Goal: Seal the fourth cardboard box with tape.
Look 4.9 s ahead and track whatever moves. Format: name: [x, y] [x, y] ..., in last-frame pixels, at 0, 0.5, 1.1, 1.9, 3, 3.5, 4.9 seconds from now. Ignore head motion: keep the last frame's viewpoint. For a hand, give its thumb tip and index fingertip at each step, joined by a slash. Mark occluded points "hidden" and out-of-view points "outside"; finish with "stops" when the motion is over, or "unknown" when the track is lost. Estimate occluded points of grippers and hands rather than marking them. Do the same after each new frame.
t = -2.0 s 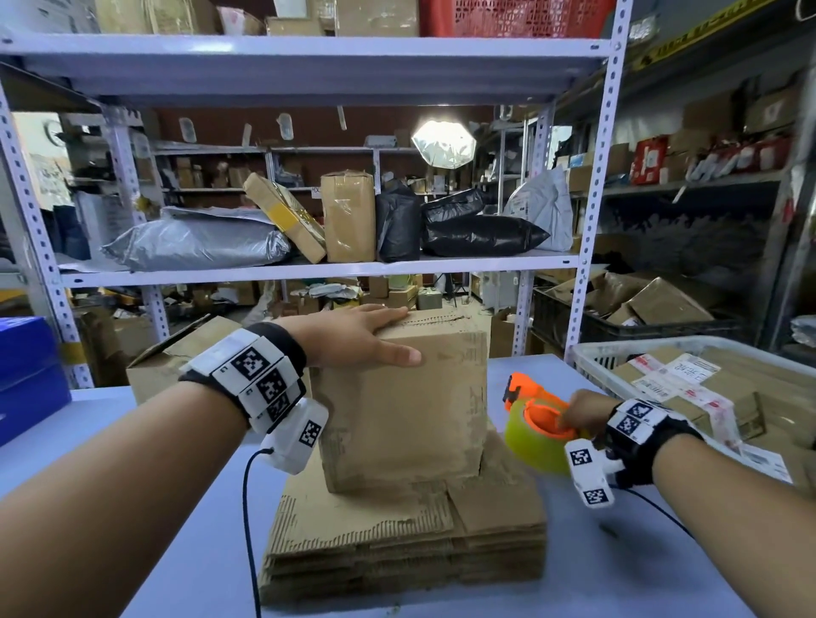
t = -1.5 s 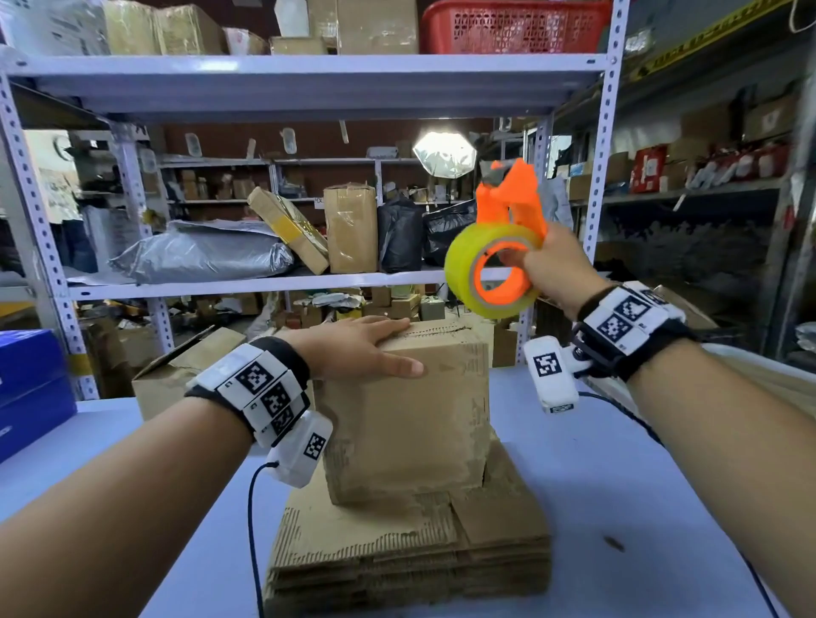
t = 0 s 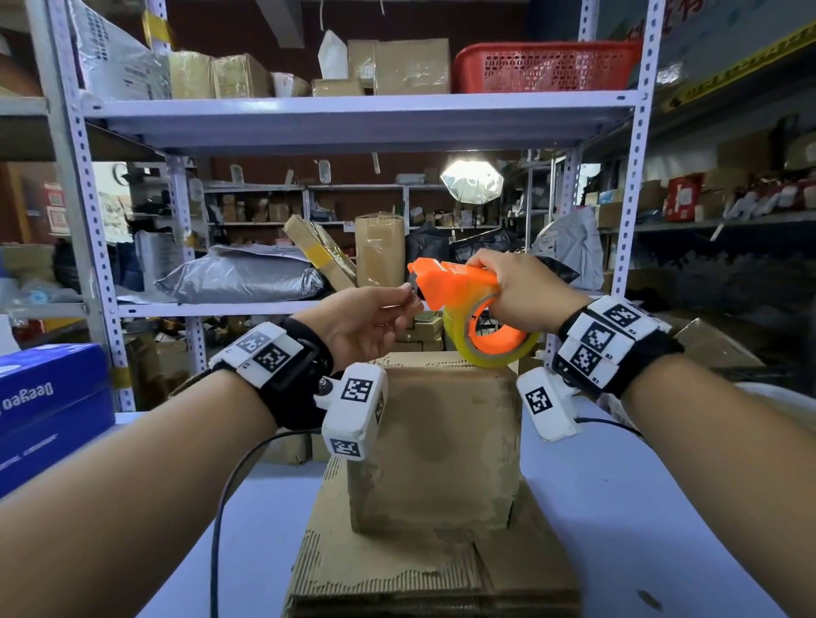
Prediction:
orange tape dispenser with yellowish tape roll: [474, 310] [474, 311] [469, 291] [493, 303] [480, 320] [475, 323] [467, 325]
left hand: [411, 288]/[415, 303] [410, 295]/[417, 314] [398, 270]/[397, 276] [309, 301]/[306, 306] [339, 370]/[317, 392] [361, 399]/[344, 423] [419, 413]/[384, 337]
right hand: [484, 301]/[463, 279] [484, 302]/[461, 281] [488, 282]/[453, 262] [512, 287]/[475, 275] [503, 296]/[466, 296] [496, 298]/[460, 296] [487, 300]/[451, 297]

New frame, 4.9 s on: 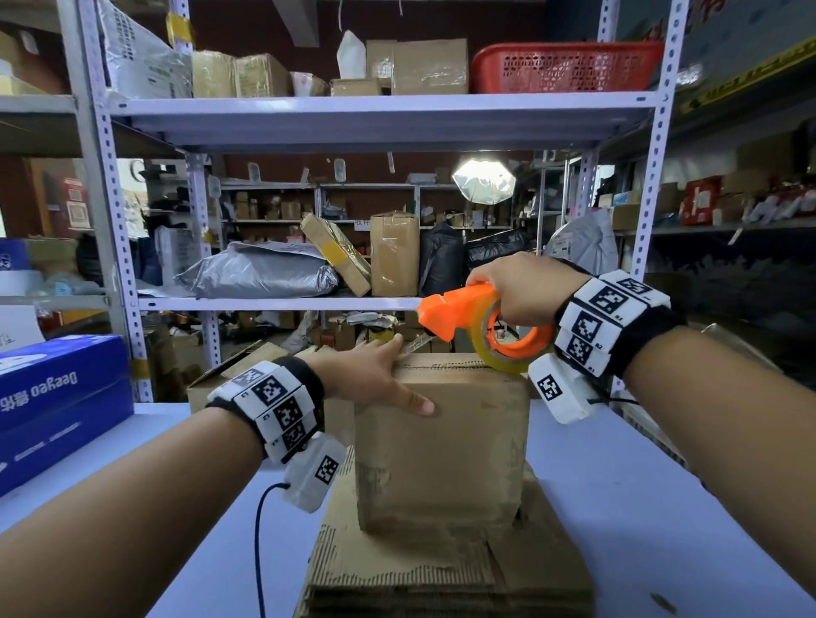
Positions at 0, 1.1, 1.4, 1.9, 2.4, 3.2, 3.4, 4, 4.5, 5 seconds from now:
orange tape dispenser with yellowish tape roll: [486, 324] [537, 340] [593, 350] [529, 314] [493, 260] [480, 198] [482, 209] [484, 252] [508, 295] [497, 315]
left hand: [435, 410]/[400, 334] [410, 416]/[390, 357] [437, 412]/[407, 354] [394, 329]/[404, 354] [407, 295]/[415, 279] [440, 270]/[446, 271] [417, 283]/[417, 278] [373, 283]/[364, 276] [317, 290]/[313, 283] [347, 374]/[329, 375]
right hand: [504, 300]/[468, 297] [545, 308]/[534, 314] [596, 331]/[573, 327] [541, 307]/[520, 295] [515, 253]/[485, 234] [498, 201]/[474, 169] [502, 210]/[479, 179] [509, 257]/[478, 229] [530, 287]/[493, 267] [511, 296]/[473, 284]

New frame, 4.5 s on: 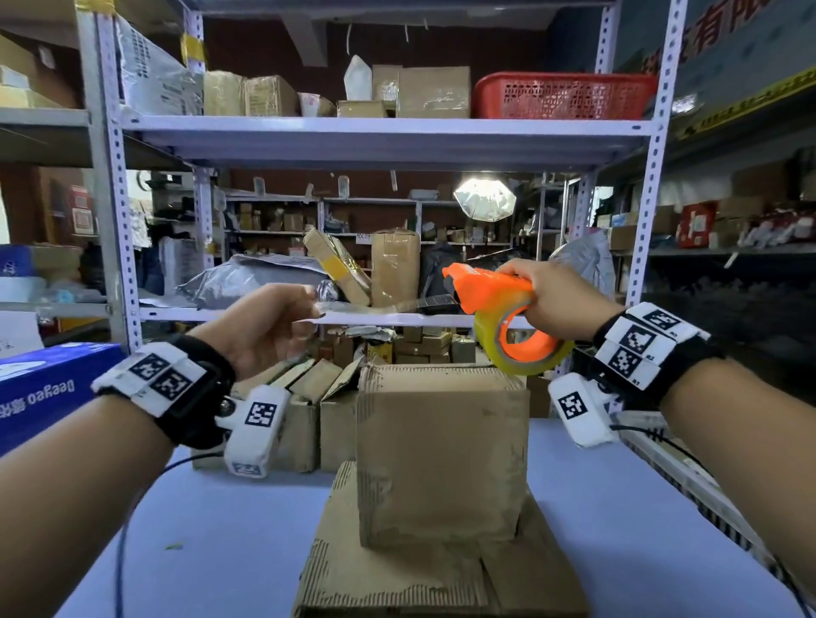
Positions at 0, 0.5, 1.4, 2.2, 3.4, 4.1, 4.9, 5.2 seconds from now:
orange tape dispenser with yellowish tape roll: [505, 316] [494, 335] [481, 339] [482, 344] [537, 382] [570, 473] [562, 481] [570, 502]
brown cardboard box: [442, 455] [442, 455] [438, 459] [438, 460] [431, 462] [433, 467] [429, 466] [428, 463]
left hand: [318, 307]/[314, 300] [345, 390]/[327, 391] [360, 418]/[361, 412] [456, 414]/[419, 344] [434, 434]/[415, 366] [435, 438]/[417, 371] [433, 432]/[414, 369] [433, 430]/[413, 372]
right hand: [526, 308]/[491, 288] [508, 317]/[471, 304] [495, 322]/[460, 305] [495, 323]/[461, 311] [547, 357]/[512, 354] [595, 470]/[558, 444] [578, 476]/[576, 478] [572, 522]/[586, 509]

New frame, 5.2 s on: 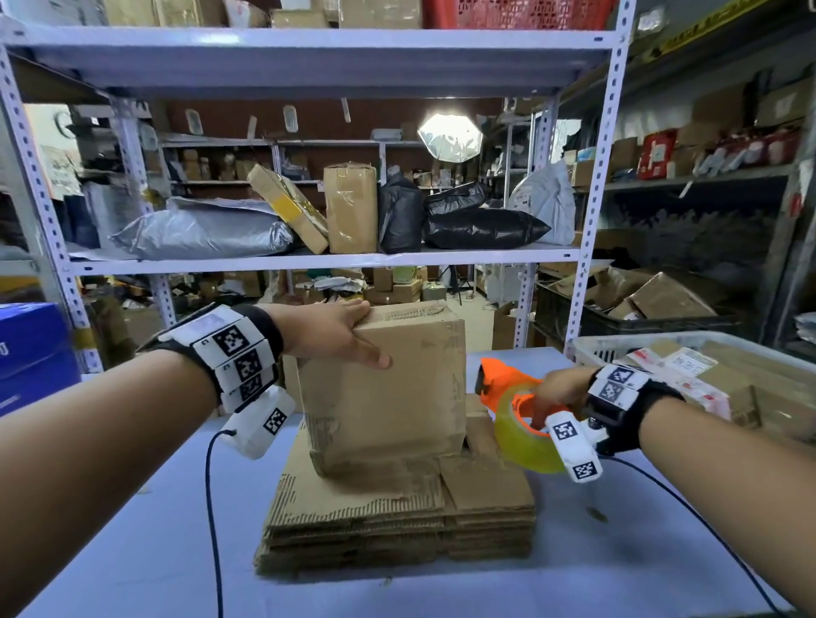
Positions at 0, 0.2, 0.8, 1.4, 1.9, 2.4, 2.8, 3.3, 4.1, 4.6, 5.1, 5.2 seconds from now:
orange tape dispenser with yellowish tape roll: [524, 415] [537, 424] [492, 406] stops
brown cardboard box: [384, 387] [384, 387] [390, 387] [388, 390] [396, 391] [397, 387] [397, 389] [397, 381] [396, 369] [398, 375] [397, 385] [397, 386]
left hand: [390, 358]/[371, 306] [393, 360]/[374, 315] [394, 318]/[390, 303] [374, 309]/[361, 318] [378, 312]/[346, 313] [390, 304]/[344, 315] [336, 310]/[345, 317] [313, 305]/[329, 314] [309, 370]/[330, 332] [327, 317]/[348, 321] [336, 361]/[352, 321] [333, 361]/[354, 348]
right hand: [525, 432]/[538, 421] [533, 426]/[560, 432] [395, 285]/[387, 270] [408, 311]/[409, 325] [406, 312]/[439, 316] [411, 306]/[432, 323] [440, 305]/[442, 329] [444, 292]/[430, 306] [491, 294]/[463, 302] [498, 284]/[459, 295] [462, 315]/[445, 316] [457, 322]/[438, 325]

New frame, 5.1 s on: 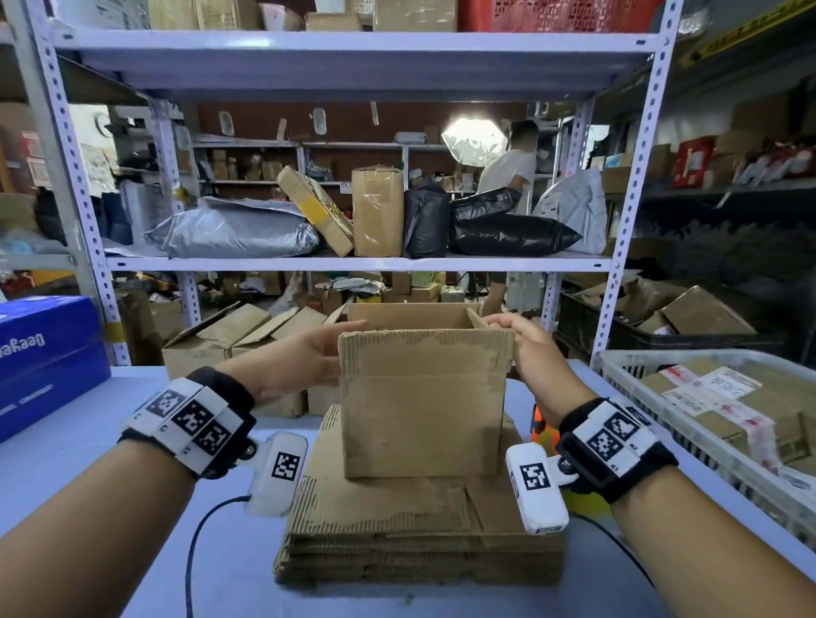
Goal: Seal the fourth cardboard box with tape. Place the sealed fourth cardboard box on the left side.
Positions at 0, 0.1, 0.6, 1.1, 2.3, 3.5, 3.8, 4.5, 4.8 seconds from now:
brown cardboard box: [423, 395] [423, 396] [423, 405] [420, 411] [431, 413] [416, 364] [413, 355] stops
brown cardboard box: [421, 499] [421, 499] [421, 499] [421, 499] [421, 499] [421, 499] [421, 499] [420, 451] [417, 439]
stack of flattened cardboard boxes: [421, 533] [421, 533] [421, 533] [421, 533] [421, 533] [421, 533] [421, 533] [420, 503] [417, 486]
left hand: [362, 368]/[379, 327] [359, 368]/[381, 355] [375, 348]/[375, 342] [378, 354]/[376, 358] [385, 402]/[425, 349] unknown
right hand: [492, 326]/[474, 326] [487, 332]/[467, 335] [480, 340]/[464, 344] [476, 347]/[457, 347] [432, 398]/[429, 340] [476, 483]/[455, 428] [476, 483]/[456, 427] [466, 462]/[456, 419] [462, 449]/[460, 408]

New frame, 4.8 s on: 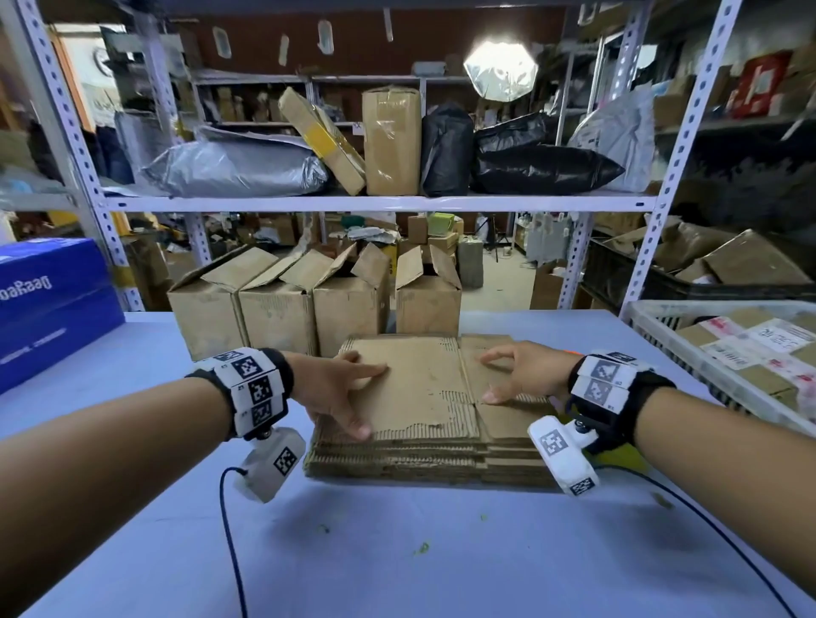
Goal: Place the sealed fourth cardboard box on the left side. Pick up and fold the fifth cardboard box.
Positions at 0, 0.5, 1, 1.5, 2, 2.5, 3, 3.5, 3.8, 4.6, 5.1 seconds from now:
brown cardboard box: [433, 389] [429, 378] [432, 310] [423, 309] [434, 321] [432, 318] [435, 312] [432, 314] [432, 304] [444, 330] [446, 330]
left hand: [375, 443]/[388, 364] [377, 374]/[367, 356] [385, 273]/[370, 255] [378, 283]/[363, 247] [329, 273]/[383, 294] [330, 288]/[373, 321] [336, 303]/[370, 318] [340, 303]/[373, 307] [348, 290]/[393, 327] [353, 325]/[380, 349] [361, 313]/[381, 369]
right hand: [481, 399]/[479, 358] [481, 372]/[503, 337] [487, 257]/[473, 278] [486, 346]/[503, 242] [484, 340]/[494, 289] [473, 378]/[474, 325] [477, 377]/[464, 343] [487, 385]/[465, 326] [478, 373]/[485, 296] [493, 400]/[468, 354] [487, 408]/[469, 374]

